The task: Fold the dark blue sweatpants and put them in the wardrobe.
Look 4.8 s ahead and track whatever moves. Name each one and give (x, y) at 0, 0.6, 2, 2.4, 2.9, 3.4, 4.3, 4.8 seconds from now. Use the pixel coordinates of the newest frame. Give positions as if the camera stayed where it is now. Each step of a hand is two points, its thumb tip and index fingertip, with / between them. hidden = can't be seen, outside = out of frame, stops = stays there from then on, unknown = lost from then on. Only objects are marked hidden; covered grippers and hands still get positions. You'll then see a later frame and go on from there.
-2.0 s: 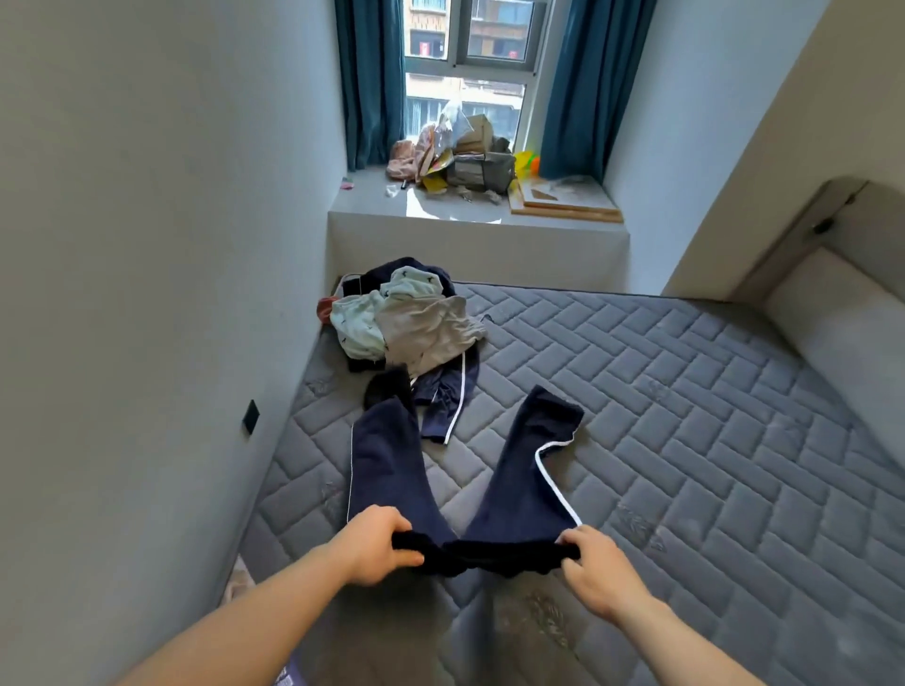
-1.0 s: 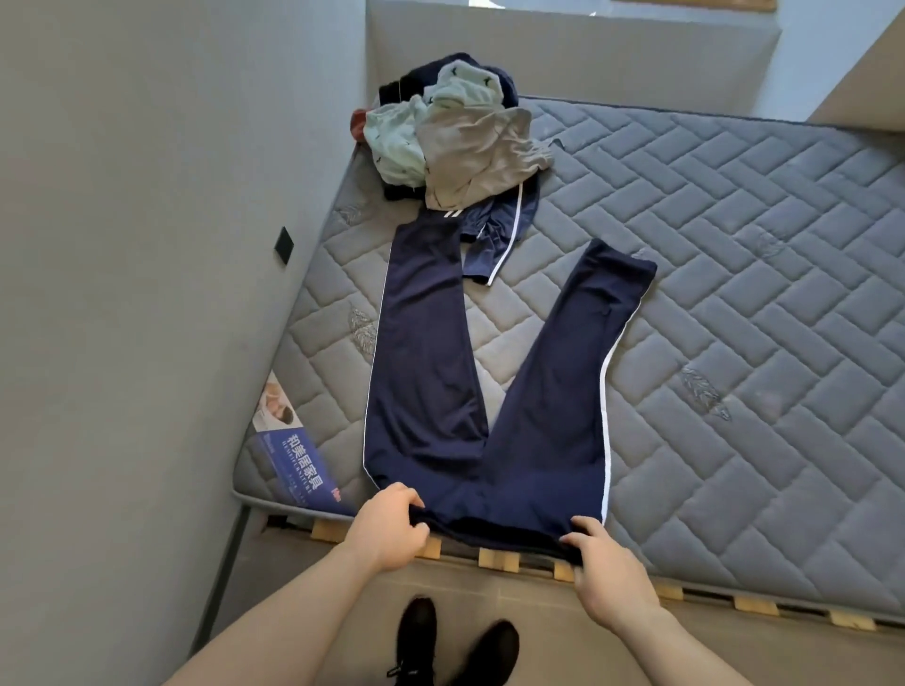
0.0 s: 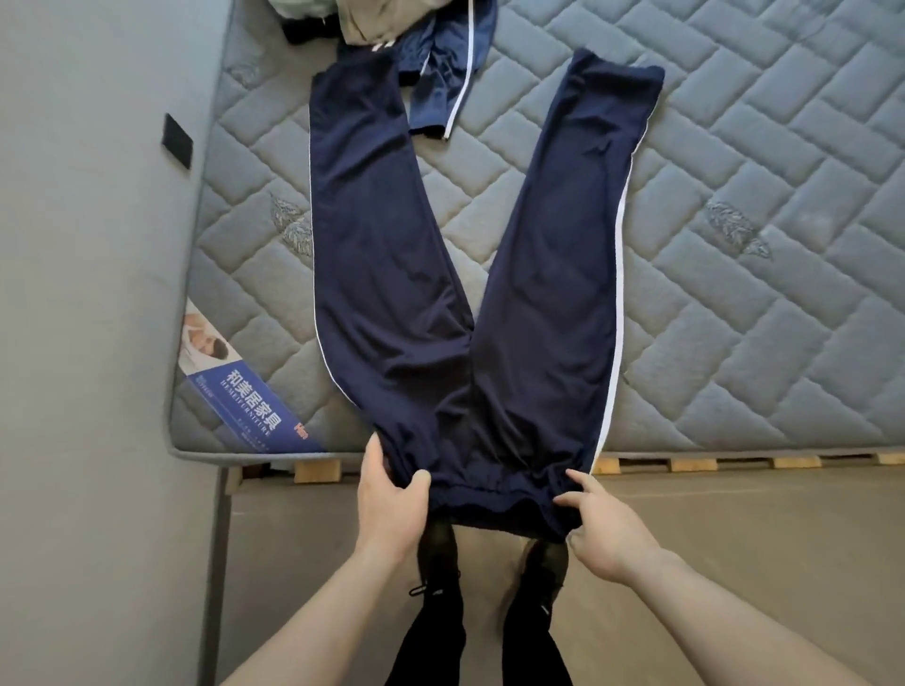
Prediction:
dark blue sweatpants with white stripes: (474, 368) (573, 293) (520, 271) (549, 198) (580, 216) (576, 210) (578, 192) (584, 173)
left hand: (423, 476)/(405, 429) (630, 469)/(633, 426) (446, 167)/(429, 163) (539, 28)/outside (595, 125)/(588, 96) (579, 121)/(574, 126) (585, 73)/(567, 84) (614, 43)/(602, 48)
right hand: (579, 528)/(552, 493) (666, 463)/(654, 425) (519, 229)/(526, 211) (563, 200)/(547, 190) (640, 204)/(642, 193) (624, 117)/(642, 121) (619, 154)/(631, 146) (631, 161)/(616, 159)

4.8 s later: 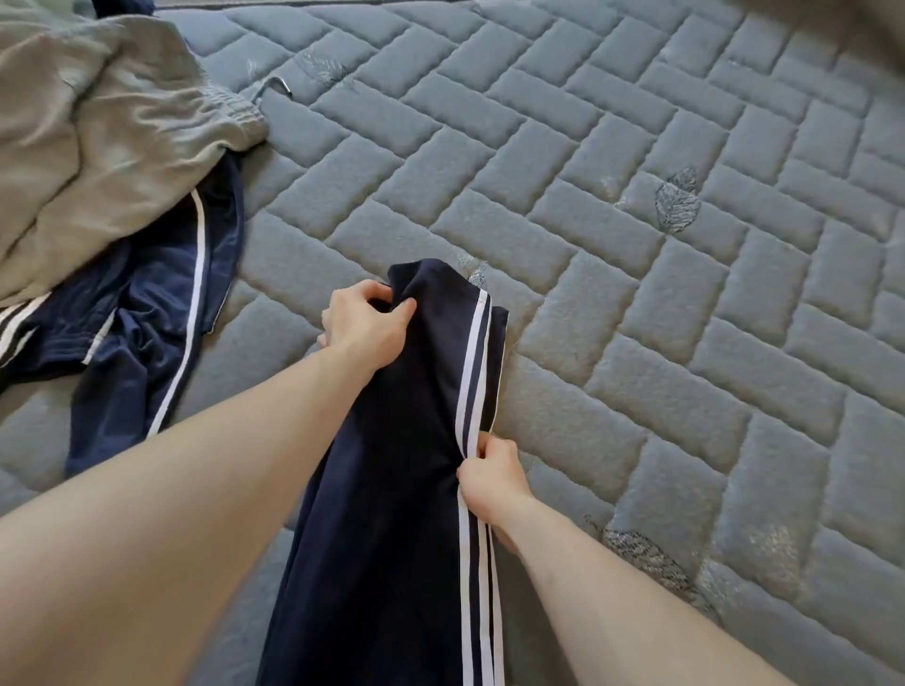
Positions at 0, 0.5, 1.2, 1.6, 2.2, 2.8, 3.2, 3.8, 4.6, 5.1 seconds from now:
dark blue sweatpants with white stripes: (396, 523) (396, 532) (345, 555) (284, 506) outside outside outside outside (371, 492) (365, 558)
left hand: (413, 296)/(398, 299) (402, 310)/(404, 301) (322, 177)/(365, 107) outside (149, 373)/(248, 289) outside/(274, 618) outside outside (280, 549)/(180, 537) (278, 610)/(237, 600)
right hand: (477, 472)/(457, 454) (464, 466)/(456, 446) (379, 216)/(372, 286) outside/(385, 20) (465, 386)/(445, 360) (491, 682)/(477, 594) outside outside (429, 510)/(493, 451) (404, 682)/(411, 663)

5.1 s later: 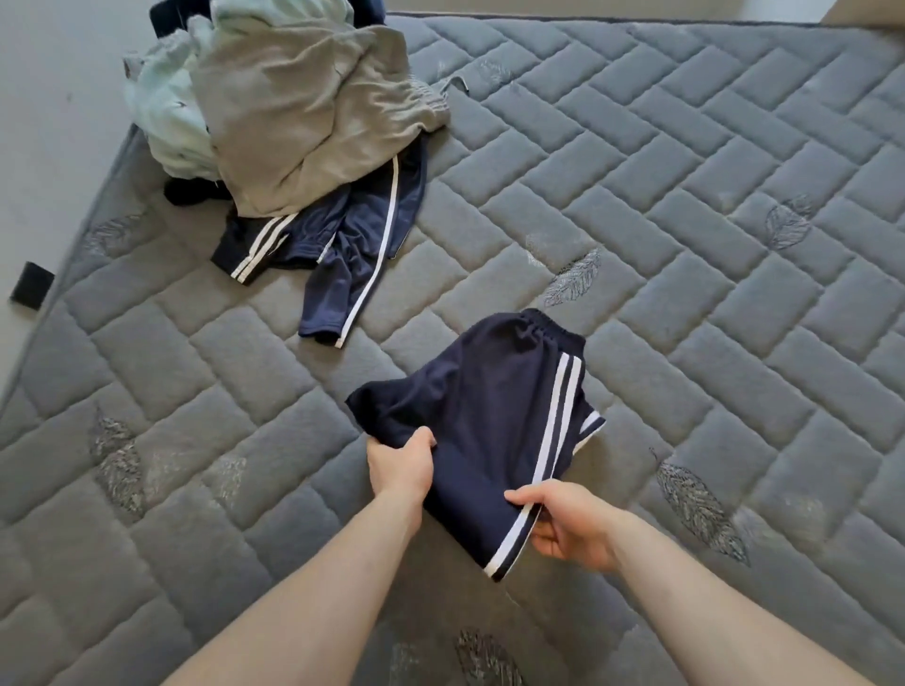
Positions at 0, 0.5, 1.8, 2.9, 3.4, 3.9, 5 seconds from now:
dark blue sweatpants with white stripes: (488, 424) (455, 484) (380, 548) hidden hidden hidden hidden
left hand: (432, 436)/(397, 432) (401, 486)/(303, 460) (388, 480)/(350, 449) unknown
right hand: (504, 503)/(506, 499) (526, 427)/(545, 445) (421, 580)/(489, 570) unknown

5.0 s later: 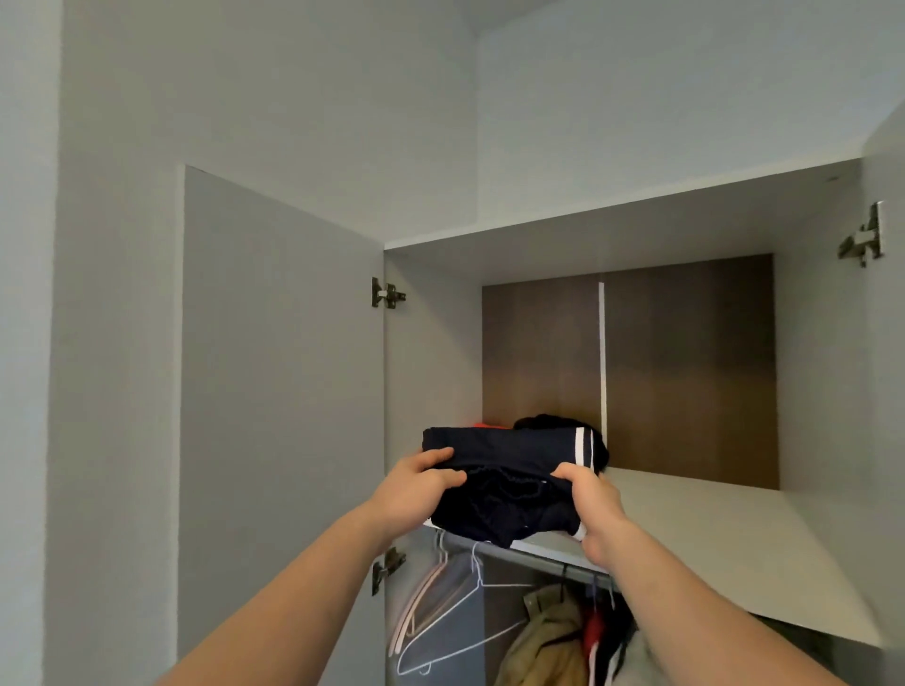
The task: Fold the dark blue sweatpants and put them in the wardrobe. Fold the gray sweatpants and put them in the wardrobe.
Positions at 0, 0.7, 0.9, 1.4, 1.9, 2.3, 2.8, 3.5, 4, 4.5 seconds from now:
dark blue sweatpants with white stripes: (506, 481) (573, 507) (606, 505) (656, 484) (653, 466) (651, 464) (644, 467) hidden hidden hidden
left hand: (461, 475)/(457, 445) (558, 502)/(559, 490) (570, 497)/(572, 485) (541, 502)/(525, 488) (541, 502)/(528, 489) (531, 500)/(519, 490) (508, 528)/(508, 516) outside unknown
right hand: (549, 476)/(562, 470) (569, 500)/(579, 467) (574, 524)/(588, 483) (640, 494)/(648, 469) (637, 482)/(635, 456) (625, 482)/(641, 453) (570, 516)/(585, 505) outside unknown

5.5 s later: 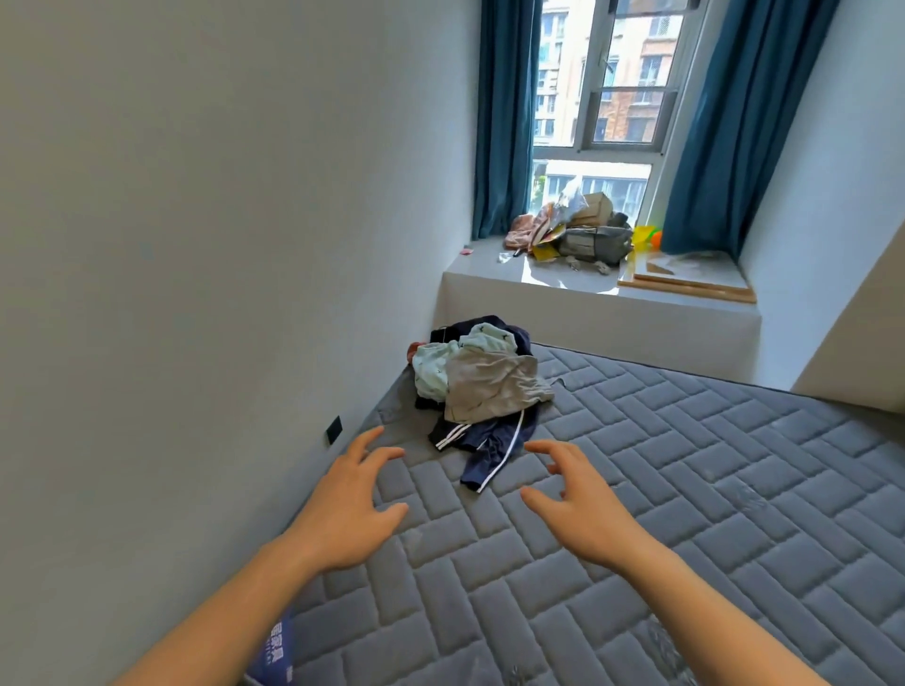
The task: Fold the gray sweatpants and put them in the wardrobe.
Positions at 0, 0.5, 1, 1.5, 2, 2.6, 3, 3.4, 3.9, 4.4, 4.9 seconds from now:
gray sweat shorts: (492, 385) (492, 385) (492, 385) (492, 385) (494, 387) (478, 400) (462, 473) (449, 484) (399, 540) (416, 426) (449, 365)
left hand: (408, 503)/(407, 448) (367, 460)/(367, 431) (361, 454)/(360, 440) (390, 494)/(391, 453) (391, 498)/(394, 453) (391, 494)/(390, 452) (430, 481)/(437, 477) (406, 489)/(412, 488) (399, 390)/(403, 395) (397, 301)/(407, 306) (407, 174)/(429, 168)
right hand: (521, 485)/(523, 441) (461, 427)/(465, 400) (434, 442)/(446, 423) (452, 456)/(461, 435) (449, 429)/(452, 422) (463, 418)/(458, 415) (458, 468)/(452, 460) (464, 460)/(456, 451) (483, 532)/(461, 518) (397, 480)/(457, 458) (413, 418)/(409, 416)

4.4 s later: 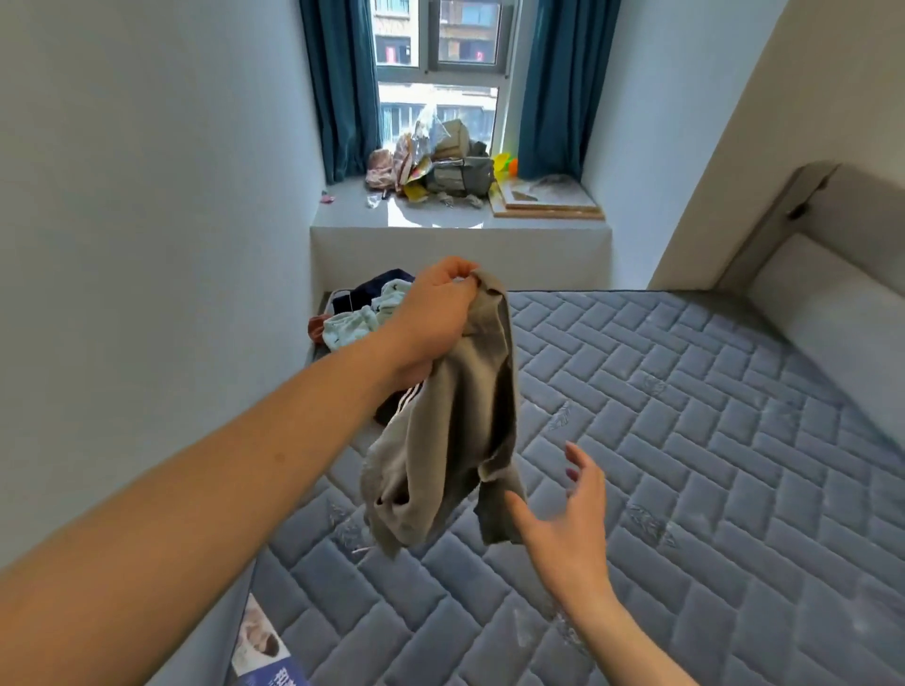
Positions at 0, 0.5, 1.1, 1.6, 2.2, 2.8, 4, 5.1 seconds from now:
gray sweat shorts: (450, 417) (463, 337) (570, 492) (486, 413) (486, 439) (472, 558) (462, 525) (507, 526)
left hand: (468, 275)/(494, 280) (452, 82)/(478, 72) (513, 426)/(517, 432) (543, 294)/(550, 310) (419, 270)/(431, 287) (346, 493)/(348, 513) (386, 595)/(392, 594) (545, 617)/(541, 572)
right hand: (502, 495)/(558, 445) (490, 415)/(484, 415) (541, 347)/(533, 363) (494, 446)/(529, 421) (576, 452)/(567, 461) (615, 534)/(592, 541) (544, 612)/(523, 599) (588, 625)/(574, 611)

